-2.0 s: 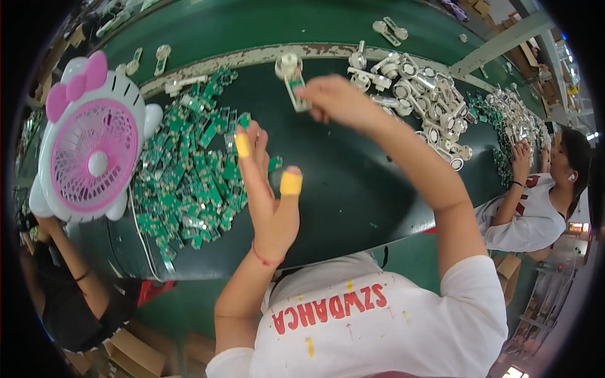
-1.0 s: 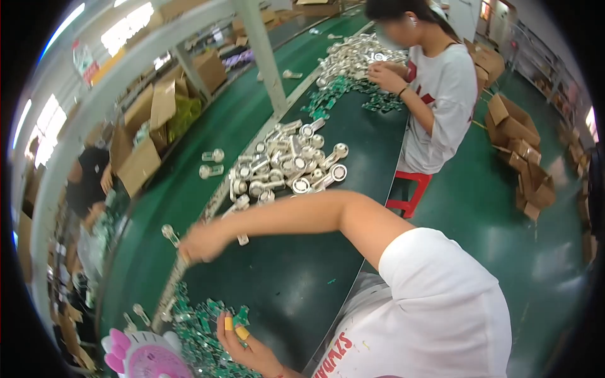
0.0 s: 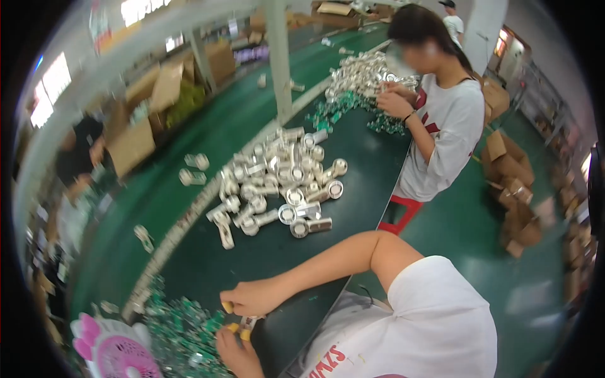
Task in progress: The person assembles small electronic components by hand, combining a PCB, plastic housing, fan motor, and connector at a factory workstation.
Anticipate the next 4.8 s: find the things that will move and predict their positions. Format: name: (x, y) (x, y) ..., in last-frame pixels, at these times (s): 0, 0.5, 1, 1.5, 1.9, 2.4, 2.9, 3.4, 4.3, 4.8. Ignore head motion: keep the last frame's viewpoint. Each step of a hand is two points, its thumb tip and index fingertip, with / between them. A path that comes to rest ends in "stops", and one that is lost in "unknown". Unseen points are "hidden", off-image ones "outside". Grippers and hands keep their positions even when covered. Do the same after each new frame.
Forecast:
white fan housing with motor: (250, 323) (260, 326) (256, 329) (267, 322) (268, 318) (258, 318) (267, 330) (270, 338) (282, 340) (273, 334)
green circuit board: hidden hidden (215, 322) (214, 313) (209, 316) (239, 326) (236, 326) (242, 345) (250, 352) (242, 331)
left hand: (243, 330)/(236, 327) (254, 329)/(249, 325) (263, 336)/(246, 330) (219, 317)/(211, 311) (212, 323)/(206, 315) (247, 330)/(223, 315) (245, 329)/(241, 318) (238, 341)/(246, 340) (257, 351)/(257, 345) (223, 340)/(228, 315)
right hand: (235, 309)/(232, 308) (255, 317)/(253, 318) (262, 324)/(256, 322) (255, 317)/(258, 312) (252, 310)/(255, 312) (239, 311)/(243, 312) (247, 322)/(252, 323) (246, 337)/(253, 335) (263, 347)/(266, 347) (262, 329)/(262, 327)

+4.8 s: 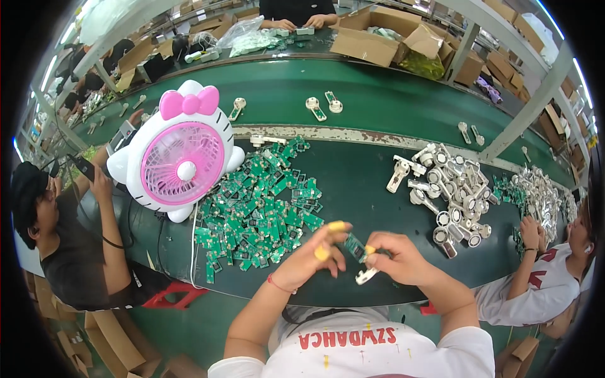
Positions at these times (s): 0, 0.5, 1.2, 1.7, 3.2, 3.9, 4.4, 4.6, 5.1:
white fan housing with motor: (368, 273) (342, 271) (338, 231) (341, 228) hidden hidden hidden hidden hidden
white fan housing with motor: (399, 174) (399, 174) (399, 174) (399, 174) (344, 231) (342, 251) (353, 256) (356, 260) (356, 261)
green circuit board: (354, 248) (341, 258) (348, 241) (346, 243) hidden hidden hidden hidden hidden
green circuit board: (311, 221) (311, 221) (311, 221) (311, 221) (311, 221) (311, 221) (335, 230) (341, 238) (342, 249)
left hand: (330, 237)/(347, 225) (348, 248)/(358, 247) (338, 229)/(327, 197) (336, 224)/(330, 196) (335, 245)/(330, 225) (321, 245)/(326, 224) (330, 232)/(338, 224) (338, 243)/(346, 229) (337, 249)/(350, 236)
right hand: (366, 262)/(366, 260) (356, 263)/(351, 261) (348, 234)/(347, 221) (347, 241)/(352, 228) (349, 226)/(347, 221) (351, 256)/(351, 248) (354, 246)/(352, 246) (352, 244)/(349, 250) (349, 248)/(346, 254)

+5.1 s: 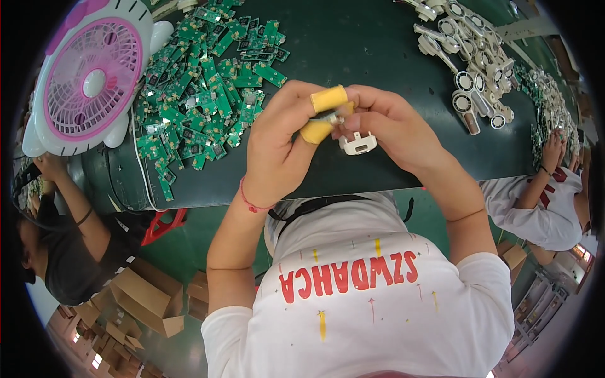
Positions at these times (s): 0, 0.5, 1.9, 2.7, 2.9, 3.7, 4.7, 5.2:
white fan housing with motor: (358, 143) (356, 151) (317, 97) (319, 92) (319, 92) (307, 75) hidden hidden
white fan housing with motor: hidden hidden hidden hidden hidden hidden (380, 26) (349, 121)
green circuit board: (328, 118) (330, 113) (339, 117) (330, 115) (330, 117) (320, 108) hidden hidden
left hand: (321, 119)/(340, 94) (311, 121)/(335, 86) (320, 99)/(293, 53) (316, 88)/(296, 44) (314, 90)/(298, 46) (304, 84)/(271, 42) (322, 100)/(329, 75) (315, 124)/(317, 113)
right hand: (340, 115)/(336, 125) (338, 115)/(336, 118) (340, 107)/(336, 86) (332, 113)/(337, 85) (332, 113)/(334, 88) (314, 98)/(321, 102) (379, 25)/(374, 21) (339, 115)/(320, 98)

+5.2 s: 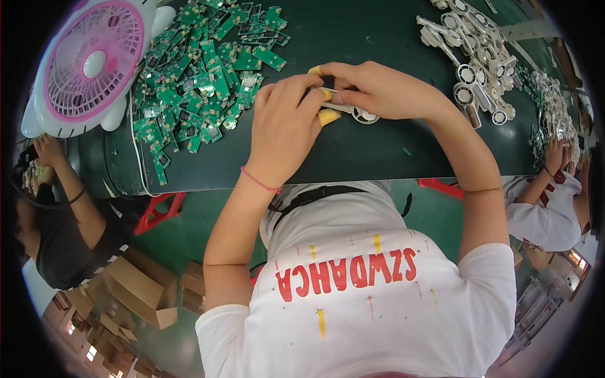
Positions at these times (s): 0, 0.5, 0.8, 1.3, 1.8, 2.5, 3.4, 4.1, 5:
white fan housing with motor: (350, 107) (334, 114) (338, 116) (359, 122) (360, 122) (352, 142) (355, 155) (324, 144) (316, 83)
green circuit board: (269, 59) (269, 59) (277, 59) (309, 81) (311, 100) (326, 105) (329, 115) (319, 87) (337, 97)
left hand: (315, 108)/(318, 96) (319, 111)/(318, 102) (263, 61)/(276, 51) (329, 96)/(323, 57) (323, 99)/(341, 73) (321, 106)/(358, 63) (333, 112)/(359, 64) (329, 114)/(345, 87) (321, 82)/(299, 29)
right hand: (340, 100)/(322, 83) (339, 119)/(336, 98) (343, 108)/(343, 102) (349, 92)/(346, 98) (345, 88)/(337, 107) (338, 107)/(338, 123) (342, 119)/(347, 133) (342, 116)/(342, 110) (334, 93)/(329, 73)

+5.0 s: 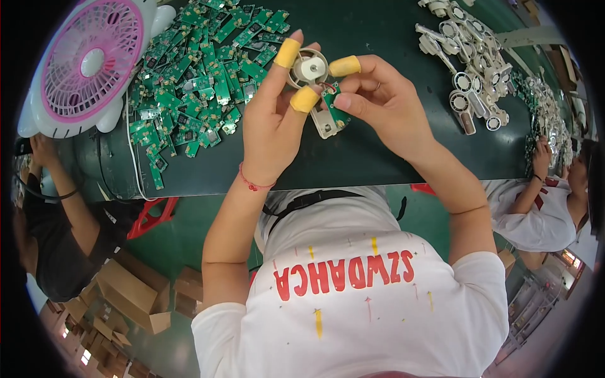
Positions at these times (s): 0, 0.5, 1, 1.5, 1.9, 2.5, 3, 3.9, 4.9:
white fan housing with motor: (316, 91) (318, 86) (304, 63) hidden hidden hidden hidden hidden hidden
white fan housing with motor: hidden hidden hidden hidden (401, 60) (341, 113) (330, 123) (361, 143) (353, 135)
green circuit board: (337, 105) (327, 110) (321, 97) hidden hidden hidden hidden hidden hidden
green circuit board: (253, 70) (253, 70) (253, 70) (253, 70) (253, 70) (253, 70) (262, 76) (331, 94) (336, 74)
left hand: (321, 90)/(300, 36) (310, 76)/(297, 32) (322, 60)/(270, 19) (312, 86)/(296, 39) (355, 105)/(365, 86) (330, 118)/(323, 110) (246, 76)/(261, 62) (312, 105)/(340, 73) (312, 90)/(286, 33)
right hand: (334, 101)/(329, 81) (329, 105)/(330, 84) (315, 84)/(307, 84) outside (390, 61)/(389, 40) (356, 98)/(345, 77) (339, 110)/(338, 103) (341, 103)/(334, 117) (347, 103)/(348, 105)

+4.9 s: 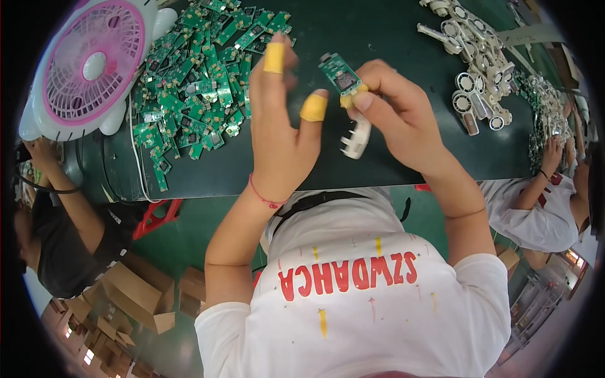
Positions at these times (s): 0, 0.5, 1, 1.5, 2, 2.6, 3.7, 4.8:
white fan housing with motor: (357, 137) (328, 107) (327, 88) (325, 78) (329, 84) (321, 56) hidden hidden
white fan housing with motor: hidden hidden hidden hidden hidden hidden (370, 102) (339, 131)
green circuit board: (340, 75) (343, 92) (345, 107) (338, 105) (340, 110) (338, 94) hidden hidden
left hand: (316, 91)/(289, 34) (320, 91)/(325, 67) (324, 88)/(304, 42) (321, 77)/(303, 36) (318, 80)/(305, 45) (334, 56)/(303, 21) (343, 113)/(347, 97) (252, 110)/(252, 98)
right hand: (351, 105)/(353, 106) (371, 83)/(355, 68) (344, 101)/(340, 81) (338, 100)/(340, 79) (338, 110)/(344, 80) (329, 75)/(328, 78) (361, 92)/(350, 85) (341, 109)/(339, 109)

